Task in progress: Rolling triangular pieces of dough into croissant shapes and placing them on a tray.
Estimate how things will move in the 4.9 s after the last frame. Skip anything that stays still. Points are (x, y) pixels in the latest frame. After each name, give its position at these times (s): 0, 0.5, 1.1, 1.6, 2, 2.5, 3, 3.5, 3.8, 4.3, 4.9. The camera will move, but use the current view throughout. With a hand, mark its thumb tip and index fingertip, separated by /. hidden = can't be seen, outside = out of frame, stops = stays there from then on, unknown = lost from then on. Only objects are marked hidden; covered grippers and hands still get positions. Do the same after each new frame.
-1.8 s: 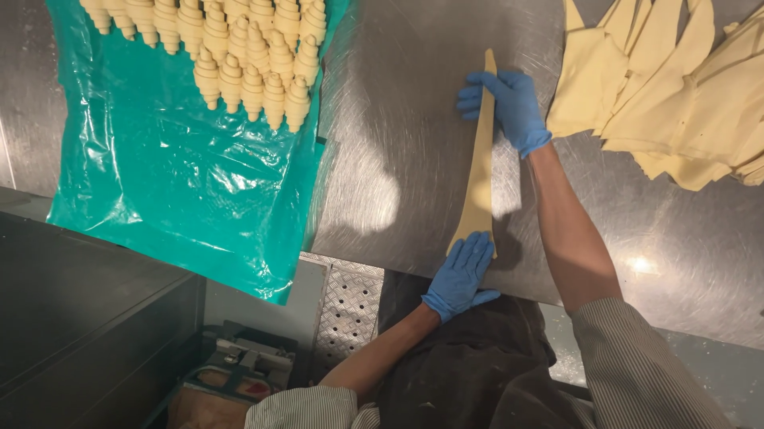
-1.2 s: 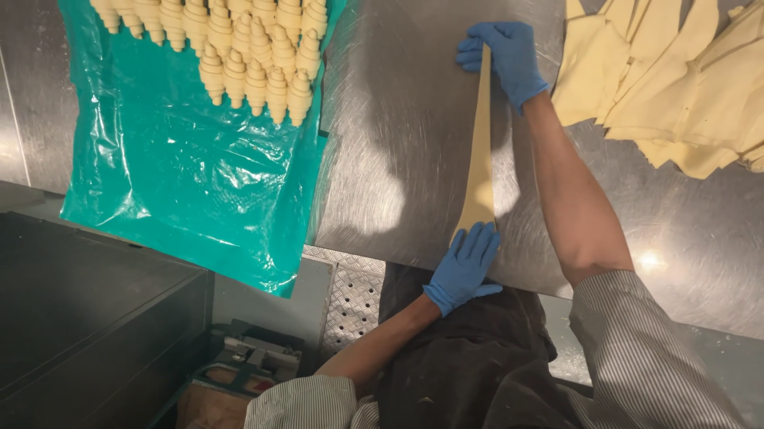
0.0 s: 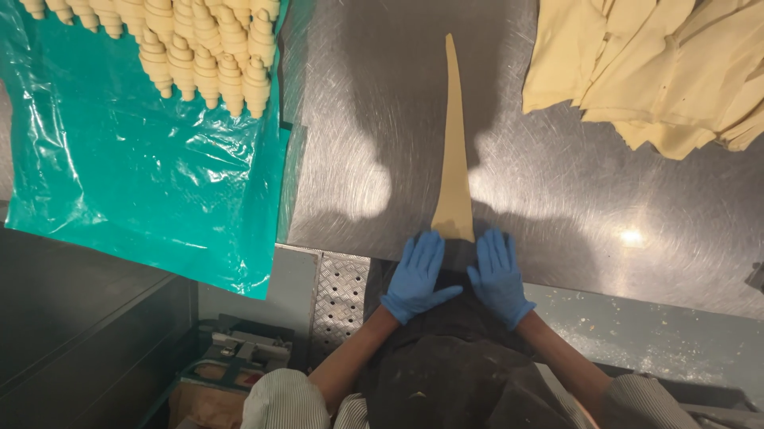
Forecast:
dough triangle rolled into a croissant: (454, 181) (453, 183) (450, 180) (450, 184) (450, 192) (450, 190) (458, 182) (487, 206) (494, 218) (495, 219) (499, 227)
left hand: (459, 290)/(439, 240) (464, 298)/(445, 243) (463, 292)/(446, 228) (463, 263)/(444, 198) (441, 220)/(446, 202) (445, 209)/(452, 188) (457, 195)/(457, 149) (470, 209)/(486, 187) (480, 225)/(492, 200) (485, 225)/(498, 197) (495, 235)/(513, 205)
right hand: (465, 267)/(476, 237) (445, 271)/(456, 241) (447, 257)/(455, 227) (450, 233)/(456, 205) (454, 223)/(454, 207) (458, 211)/(461, 194) (462, 207)/(497, 152) (498, 222)/(494, 156) (513, 234)/(509, 173) (516, 235)/(517, 177) (522, 237)/(527, 180)

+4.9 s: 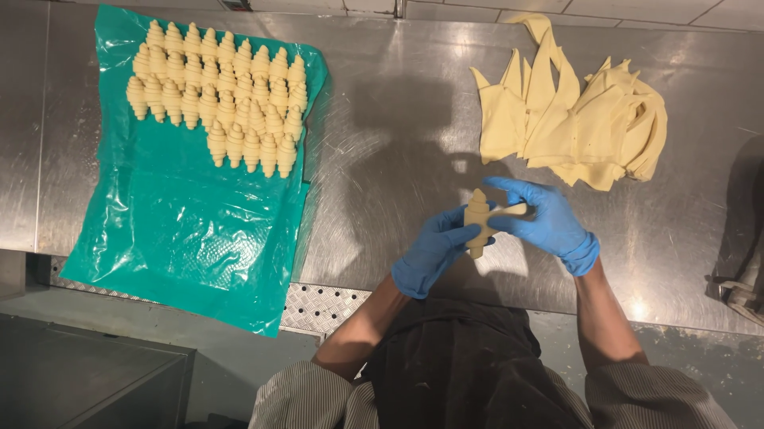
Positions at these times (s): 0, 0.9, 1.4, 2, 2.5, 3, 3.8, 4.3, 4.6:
dough triangle rolled into a croissant: (476, 222) (480, 218) (477, 216) (478, 212) (482, 211) (462, 211) (202, 141) (203, 139) (212, 147)
left hand: (474, 227)/(485, 208) (477, 225)/(489, 208) (471, 221)/(481, 203) (471, 218)/(480, 200) (471, 217)/(483, 196) (446, 223)/(462, 197) (208, 151)/(188, 133) (208, 146)/(190, 129) (217, 157)/(199, 137)
right hand: (494, 225)/(490, 182) (497, 222)/(498, 209) (498, 219)/(504, 213) (505, 213)/(501, 203) (508, 207)/(506, 194) (479, 201)/(475, 185) (375, 190)/(372, 170) (377, 190)/(376, 172) (413, 202)/(415, 183)

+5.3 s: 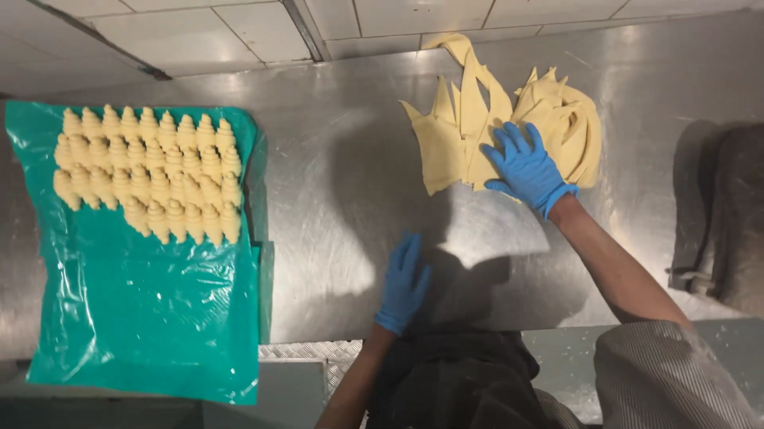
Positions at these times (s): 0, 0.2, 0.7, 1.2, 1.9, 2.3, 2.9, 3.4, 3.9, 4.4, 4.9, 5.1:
dough triangle rolled into a croissant: hidden hidden (497, 143) (503, 118) (444, 165) (412, 267) (414, 273) (411, 264) (408, 256) (404, 245) (399, 238) (400, 246)
left hand: (426, 268)/(414, 236) (434, 273)/(421, 246) (457, 267)/(450, 245) (503, 217)/(498, 202) (415, 197)/(435, 181) (413, 287)/(414, 271) (416, 310)/(423, 306) (446, 329)/(427, 288) (443, 327)/(428, 287) (443, 325)/(429, 286) (440, 325)/(426, 285) (442, 336)/(425, 291)
right hand: (486, 184)/(487, 141) (494, 178)/(490, 140) (516, 171)/(504, 153) (511, 92)/(518, 98) (453, 227)/(443, 212) (433, 254)/(417, 255) (412, 250)/(407, 246) (404, 245)/(400, 242) (395, 201)/(390, 201) (383, 162)/(378, 164) (368, 130)/(365, 138) (380, 133)/(378, 130)

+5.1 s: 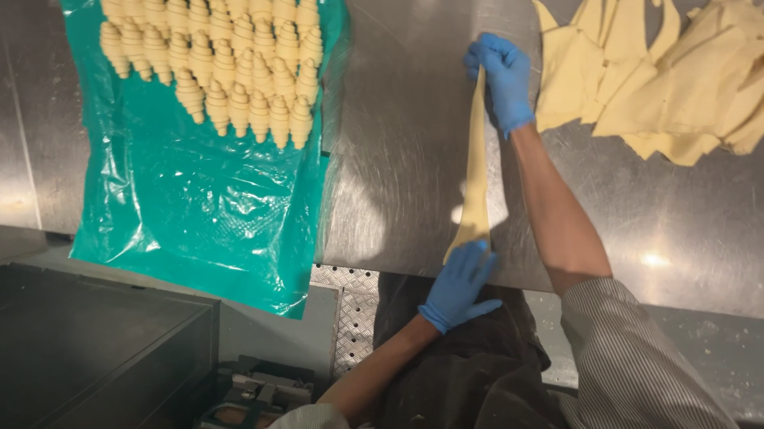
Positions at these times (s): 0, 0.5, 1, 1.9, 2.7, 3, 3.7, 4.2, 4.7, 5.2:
dough triangle rolled into a croissant: (475, 197) (479, 207) (472, 205) (475, 202) (477, 208) (476, 208) (485, 207) (488, 230) (484, 256) (516, 239)
left hand: (499, 304)/(491, 253) (491, 284)/(462, 240) (477, 297)/(457, 254) (471, 284)/(469, 248) (468, 245)/(472, 226) (467, 236)/(473, 214) (479, 219)/(488, 184) (471, 228)/(483, 210) (472, 269)/(486, 244) (503, 247)/(516, 219)
right hand: (484, 49)/(480, 46) (479, 278)/(498, 248) (480, 288)/(492, 256) (461, 290)/(477, 251) (479, 244)/(479, 228) (480, 234)/(481, 219) (482, 227)/(513, 186) (505, 247)/(500, 185) (508, 267)/(502, 243) (547, 247)/(555, 244)

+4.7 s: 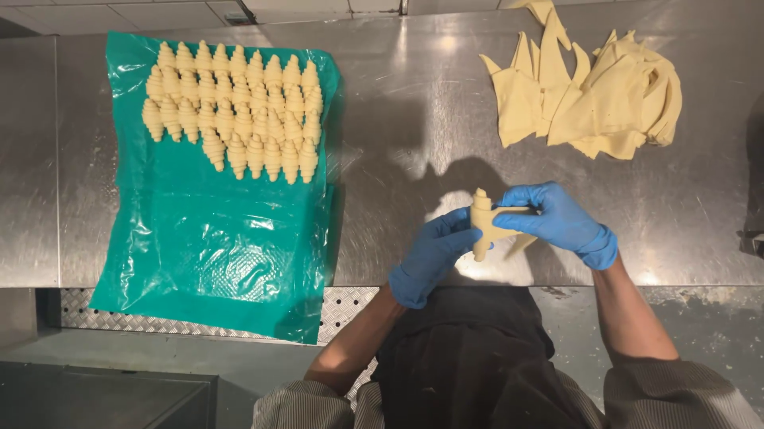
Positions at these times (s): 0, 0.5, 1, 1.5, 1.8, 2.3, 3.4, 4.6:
dough triangle rolled into a croissant: (481, 223) (512, 200) (532, 183) (534, 181) (538, 178) (536, 173) (540, 177) (466, 154)
left hand: (473, 235)/(481, 216) (495, 209)/(502, 189) (512, 200)/(521, 183) (509, 197)/(514, 182) (514, 195)/(520, 174) (516, 192)/(524, 177) (523, 190)/(531, 170) (455, 170)/(469, 151)
right hand: (502, 224)/(495, 209) (530, 204)/(537, 204) (541, 193)/(545, 194) (542, 191)/(547, 189) (544, 191)/(546, 186) (545, 188)/(541, 177) (546, 189)/(545, 174) (486, 158)/(490, 153)

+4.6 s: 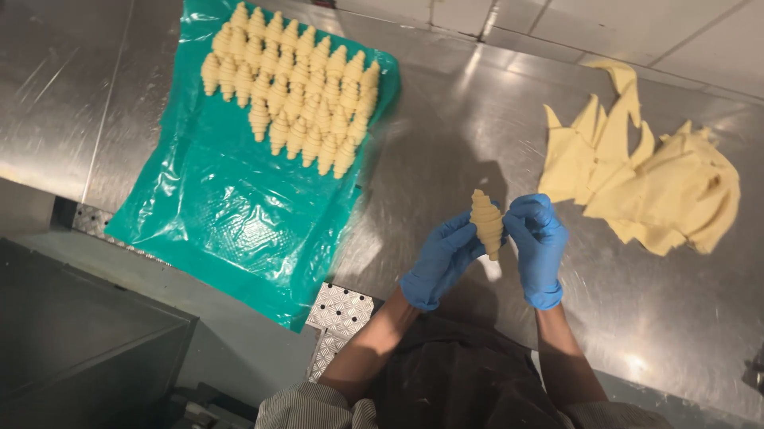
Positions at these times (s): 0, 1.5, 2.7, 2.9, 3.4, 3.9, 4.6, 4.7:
dough triangle rolled into a croissant: (486, 223) (210, 117) (231, 107) (230, 124) stops
left hand: (471, 224)/(491, 207) (221, 128)/(213, 116) (244, 124)/(235, 107) (250, 128)/(230, 104) (204, 167)/(187, 154) (541, 314)/(555, 291) (569, 311)/(578, 286) (568, 311)/(576, 288)
right hand: (505, 219)/(511, 216) (246, 135)/(247, 131) (305, 179)/(291, 166) (418, 226)/(415, 214) (588, 257)/(601, 252) (607, 228)/(619, 188) (705, 268)/(745, 229) (707, 268)/(736, 237)

